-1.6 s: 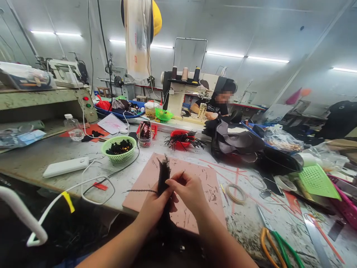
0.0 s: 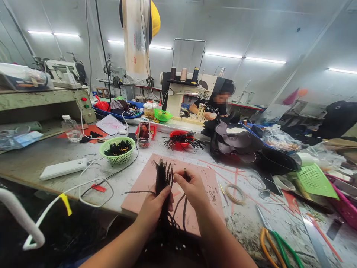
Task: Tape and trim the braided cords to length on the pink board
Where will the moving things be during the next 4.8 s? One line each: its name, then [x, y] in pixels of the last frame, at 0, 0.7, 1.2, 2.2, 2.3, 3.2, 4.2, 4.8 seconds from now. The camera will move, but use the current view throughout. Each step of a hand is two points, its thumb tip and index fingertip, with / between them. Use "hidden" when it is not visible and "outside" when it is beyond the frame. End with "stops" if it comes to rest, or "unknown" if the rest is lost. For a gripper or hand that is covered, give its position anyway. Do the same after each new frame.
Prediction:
bundle of black braided cords: [165, 197] [166, 199] [168, 199] [169, 198] [171, 199] [171, 200] [175, 202] [174, 203]
left hand: [172, 185]/[170, 194] [171, 185]/[169, 195] [170, 183]/[172, 191] [170, 185]/[170, 194] [170, 185]/[171, 193] [170, 186]/[168, 195] [173, 189]/[175, 202] [168, 182]/[168, 192]
right hand: [174, 175]/[172, 176] [182, 168]/[181, 176] [185, 169]/[181, 178] [179, 171]/[174, 174] [185, 170]/[181, 178] [177, 175]/[176, 182] [172, 181]/[176, 186] [184, 175]/[181, 179]

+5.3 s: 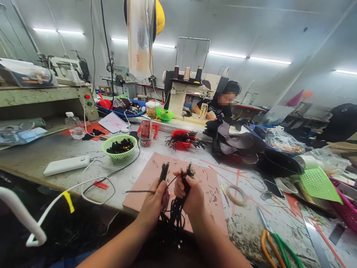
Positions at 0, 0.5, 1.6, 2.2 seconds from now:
left hand: [167, 180]/[164, 190] [174, 186]/[174, 184] [170, 184]/[175, 181] [179, 200]/[185, 194]
right hand: [184, 176]/[175, 174] [174, 173]/[179, 179] [173, 174]/[177, 181] [173, 180]/[173, 181]

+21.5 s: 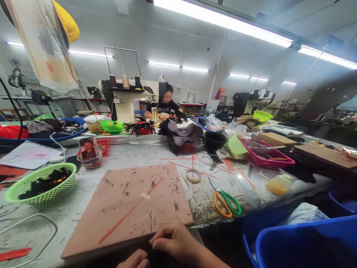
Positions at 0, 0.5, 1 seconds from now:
right hand: [149, 244]/[147, 246] [152, 242]/[152, 243] [209, 195]/[206, 195]

